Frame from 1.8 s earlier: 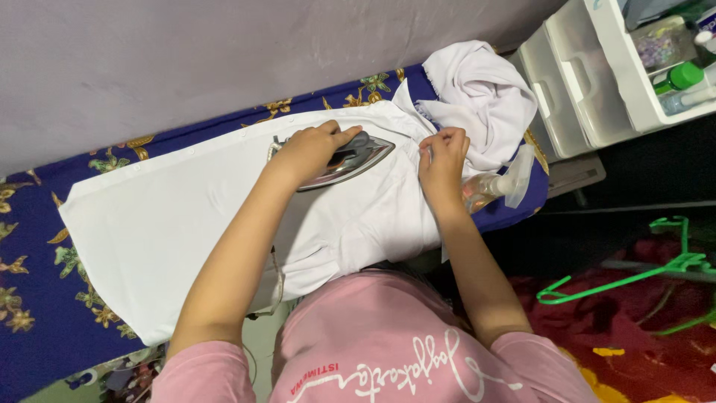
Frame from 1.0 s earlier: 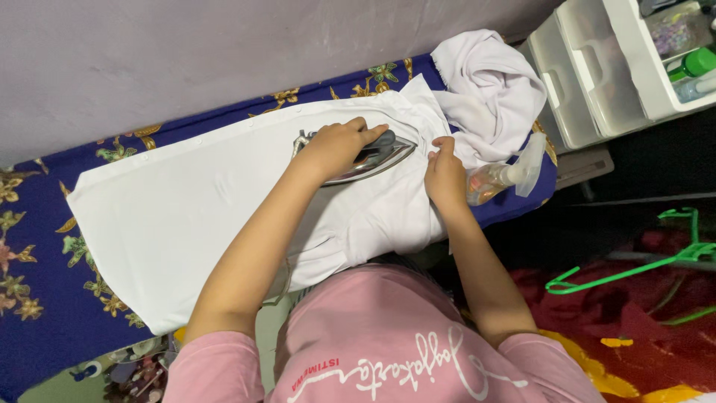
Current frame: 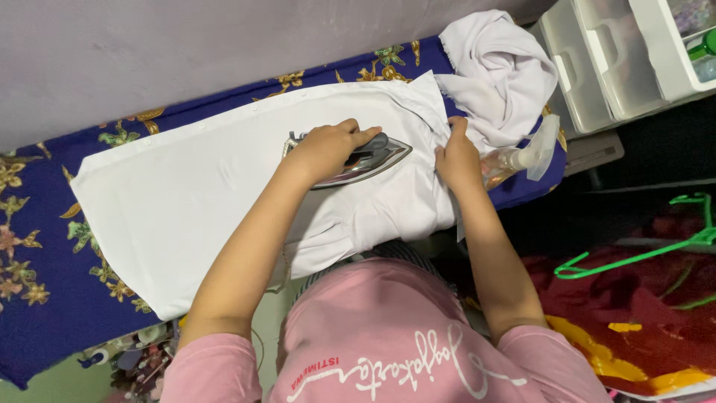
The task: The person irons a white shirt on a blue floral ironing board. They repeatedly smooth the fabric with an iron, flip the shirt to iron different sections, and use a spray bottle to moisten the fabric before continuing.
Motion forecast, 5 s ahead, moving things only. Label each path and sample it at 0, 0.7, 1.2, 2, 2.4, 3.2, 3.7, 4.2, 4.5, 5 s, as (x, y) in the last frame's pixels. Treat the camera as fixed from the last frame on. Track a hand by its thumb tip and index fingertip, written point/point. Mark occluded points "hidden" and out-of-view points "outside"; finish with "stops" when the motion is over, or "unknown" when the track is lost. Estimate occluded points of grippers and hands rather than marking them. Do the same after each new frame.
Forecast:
steel and grey clothes iron: (350, 158) (346, 160) (345, 161) (356, 168) (337, 182) (337, 212) (213, 247) outside outside outside
white collared shirt: (257, 188) (253, 192) (252, 191) (258, 191) (253, 191) (255, 203) (277, 198) stops
left hand: (350, 159)/(380, 129) (342, 164)/(374, 131) (342, 168)/(374, 134) (354, 172)/(383, 138) (334, 179)/(357, 146) (330, 204)/(352, 167) (212, 234)/(198, 195) (4, 287)/outside outside (36, 279)/outside
right hand: (439, 149)/(454, 119) (435, 148)/(448, 124) (429, 153)/(447, 127) (437, 152)/(450, 125) (426, 147)/(436, 121) (431, 160)/(429, 150) (366, 167)/(362, 156) (178, 209)/(169, 199) (135, 226)/(119, 211) (145, 246)/(131, 232)

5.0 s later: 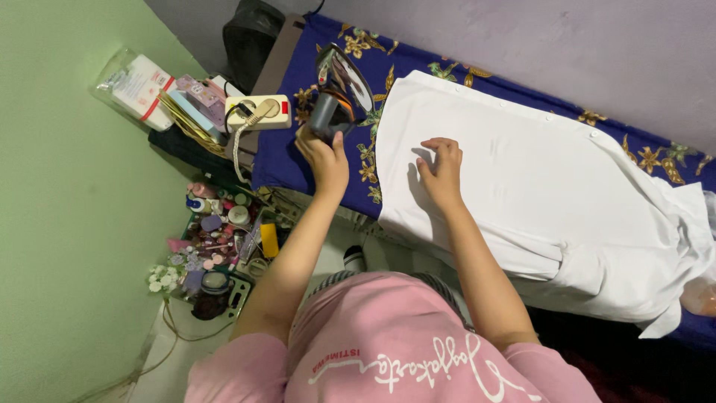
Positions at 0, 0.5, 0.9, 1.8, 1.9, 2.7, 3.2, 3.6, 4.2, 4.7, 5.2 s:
steel and grey clothes iron: (337, 98) (382, 110) stops
white collared shirt: (531, 196) (531, 196) (502, 195) (458, 240) (456, 251) (529, 324) (508, 297) (490, 284) (465, 300) (480, 281) (531, 262)
left hand: (339, 133)/(309, 120) (404, 192)/(381, 159) (394, 187)/(394, 178) (373, 296)/(359, 287) (423, 286)/(406, 279) (556, 283)/(552, 288) (470, 254)/(459, 242) (451, 247)/(434, 240) (463, 259)/(476, 223) (453, 282)/(463, 244) (485, 200)/(475, 204)
right hand: (420, 163)/(424, 147) (500, 202)/(507, 189) (616, 246)/(659, 250) (542, 297)/(537, 287) (508, 310)/(499, 301) (558, 324)/(547, 316) (584, 314)/(579, 318) (557, 315)/(563, 315) (515, 297)/(506, 279) (538, 275)/(527, 258) (607, 268)/(610, 246)

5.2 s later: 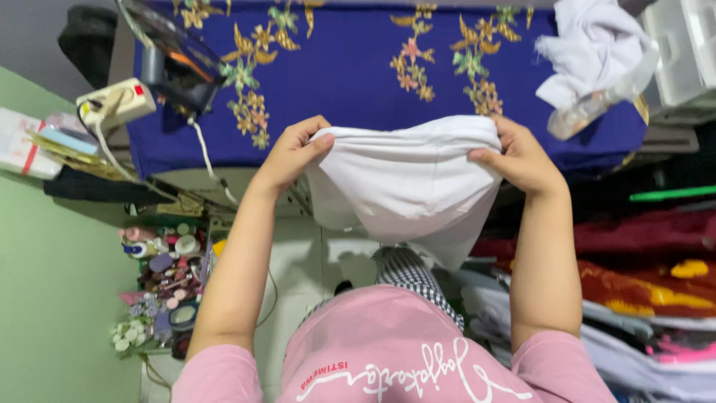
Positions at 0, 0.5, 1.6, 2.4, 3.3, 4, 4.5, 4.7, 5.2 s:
white collared shirt: (405, 179) (379, 133) (387, 114) (373, 121) (350, 144) (336, 160) (367, 192) (352, 188) (338, 163)
left hand: (333, 137)/(331, 144) (322, 83)/(310, 83) (373, 117)/(359, 76) (321, 129)/(305, 128) (270, 120)/(273, 106) (307, 122)/(321, 112) (360, 183)/(358, 169) (346, 161)/(348, 162) (288, 125)/(291, 128)
right hand: (473, 156)/(471, 135) (412, 81)/(426, 61) (421, 102)/(417, 76) (374, 122)/(375, 86) (431, 119)/(437, 118) (376, 205)/(372, 188) (375, 173)/(383, 161) (383, 207)/(369, 157) (393, 194)/(391, 184)

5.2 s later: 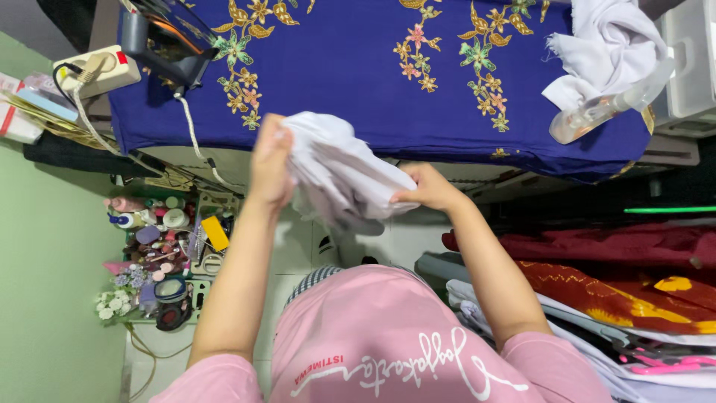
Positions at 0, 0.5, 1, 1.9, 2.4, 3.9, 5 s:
white collared shirt: (341, 168) (363, 194) (373, 166) (395, 165) (387, 106) (371, 83) (368, 81)
left hand: (292, 130)/(295, 132) (309, 175)/(287, 127) (267, 140)/(263, 133) (288, 148)/(271, 128) (262, 23)/(256, 20) (389, 73)/(377, 41) (309, 157)/(307, 137)
right hand: (396, 200)/(394, 189) (430, 196)/(430, 179) (480, 169)/(488, 162) (534, 112)/(529, 108) (526, 33)/(530, 29) (404, 72)/(414, 39) (473, 121)/(495, 108)

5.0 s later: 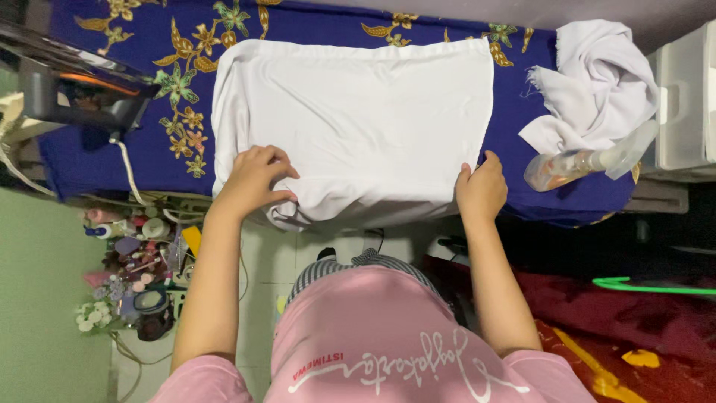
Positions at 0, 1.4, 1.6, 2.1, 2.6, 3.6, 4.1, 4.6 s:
white collared shirt: (356, 129) (351, 109) stops
clear plastic spray bottle: (582, 165) (582, 165) (582, 165) (582, 165) (582, 165) (461, 158) (437, 188) (490, 204)
left hand: (293, 201)/(292, 180) (357, 129)/(345, 95) (310, 94)/(279, 65) (360, 78)/(344, 46) (389, 124)/(379, 83) (320, 112)/(327, 98) (292, 132)/(276, 105) (354, 120)/(351, 91)
right hand: (464, 166)/(488, 153) (403, 129)/(416, 94) (447, 96)/(476, 69) (422, 70)/(438, 37) (413, 110)/(433, 75) (455, 134)/(453, 118) (415, 148)/(415, 160) (479, 163)/(475, 175)

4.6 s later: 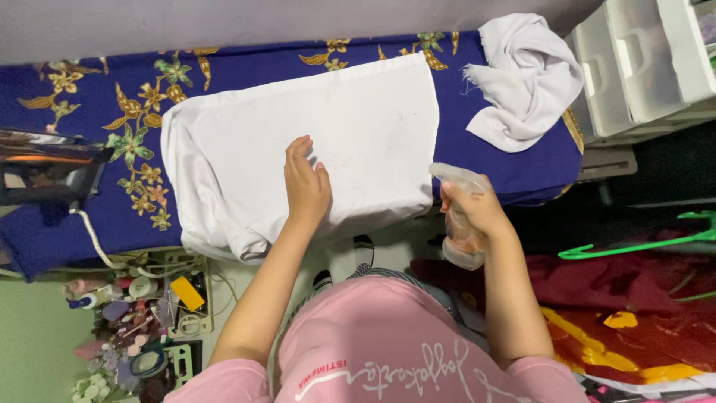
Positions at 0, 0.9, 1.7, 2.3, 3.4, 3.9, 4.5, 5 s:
steel and grey clothes iron: (47, 168) (47, 168) (32, 183) (106, 192) (350, 164) (341, 163) (362, 169) (377, 166)
clear plastic spray bottle: (464, 218) (497, 137) stops
left hand: (318, 166)/(309, 142) (279, 169)/(274, 151) (146, 248)/(128, 243) (135, 284)/(135, 276) (270, 230)/(269, 211) (265, 224)/(261, 223) (289, 177)/(272, 148) (288, 178)/(262, 145)
right hand: (444, 184)/(443, 195) (459, 172)/(484, 179) (84, 220)/(66, 197) (145, 183)/(148, 160) (334, 173)/(353, 151) (324, 177)/(342, 155) (346, 185)/(364, 164) (364, 182)/(381, 160)

